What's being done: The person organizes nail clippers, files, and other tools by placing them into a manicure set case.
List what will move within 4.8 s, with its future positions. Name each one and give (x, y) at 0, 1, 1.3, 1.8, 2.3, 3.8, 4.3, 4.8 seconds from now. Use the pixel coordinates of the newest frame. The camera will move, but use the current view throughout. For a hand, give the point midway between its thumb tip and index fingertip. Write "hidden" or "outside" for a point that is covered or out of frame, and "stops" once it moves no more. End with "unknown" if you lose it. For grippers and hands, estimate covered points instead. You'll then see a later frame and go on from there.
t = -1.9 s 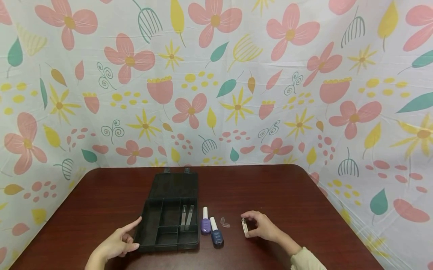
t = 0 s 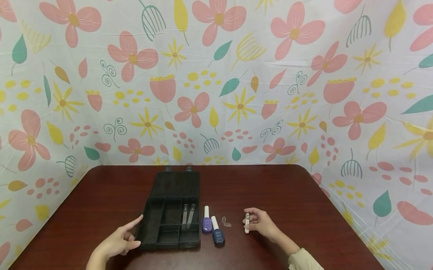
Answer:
silver nail clipper: (247, 223) (235, 219) (233, 218) (229, 217) (219, 212) (180, 206) (170, 214) (170, 218)
right hand: (252, 219) (239, 216) (238, 215) (234, 213) (225, 205) (190, 198) (180, 207) (177, 213)

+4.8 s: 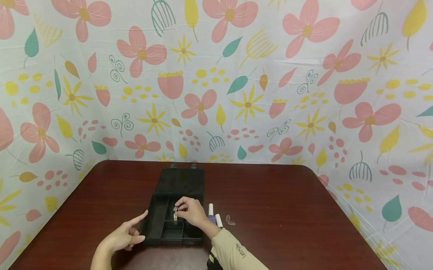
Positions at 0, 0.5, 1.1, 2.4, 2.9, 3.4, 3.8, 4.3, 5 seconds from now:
right hand: (182, 210) (184, 209) (188, 207) (216, 206) (228, 210) (234, 219) stops

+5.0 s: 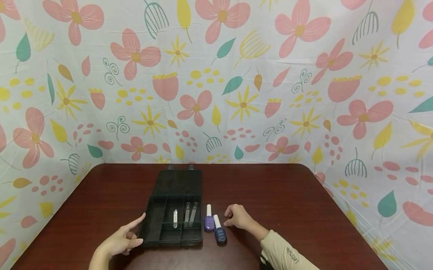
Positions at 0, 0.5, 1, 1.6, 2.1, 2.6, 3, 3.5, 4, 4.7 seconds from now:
clear artificial nail tip: (226, 219) (226, 218) (225, 220) (223, 219) (223, 214) (220, 202) (211, 202) (189, 210) (175, 219) (171, 222)
right hand: (232, 222) (231, 221) (231, 223) (231, 221) (229, 215) (226, 203) (216, 204) (194, 211) (180, 219) (177, 223)

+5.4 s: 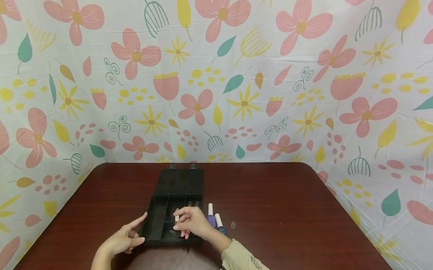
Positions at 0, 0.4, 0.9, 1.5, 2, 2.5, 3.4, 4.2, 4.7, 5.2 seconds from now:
clear artificial nail tip: (233, 225) (233, 225) (233, 225) (233, 225) (233, 225) (233, 225) (233, 225) (233, 225) (233, 221) (225, 210)
right hand: (181, 221) (190, 218) (205, 216) (219, 215) (230, 218) (235, 221) (239, 227) (238, 227) (238, 222) (231, 212)

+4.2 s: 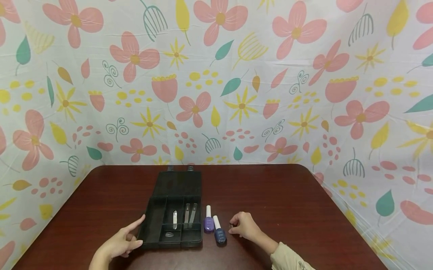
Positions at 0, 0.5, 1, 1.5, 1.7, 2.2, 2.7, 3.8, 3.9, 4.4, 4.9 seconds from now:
clear artificial nail tip: (231, 227) (231, 222) (223, 212) (208, 212) (202, 213) (182, 222) (176, 225) (170, 240) stops
right hand: (236, 228) (236, 223) (229, 213) (214, 213) (208, 215) (188, 223) (182, 225) (200, 220) (203, 220) (216, 222) (221, 226)

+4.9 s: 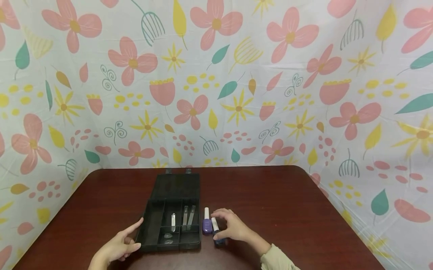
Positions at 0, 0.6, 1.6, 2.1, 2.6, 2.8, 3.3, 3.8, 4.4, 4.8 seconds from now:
dark blue nail polish bottle: (218, 235) (217, 235) (218, 236) (217, 236) (215, 231) (214, 228) (203, 226) (188, 223) (170, 219) (160, 221)
right hand: (219, 227) (221, 231) (223, 227) (222, 218) (221, 215) (220, 212) (211, 209) (198, 207) (182, 204) (173, 205)

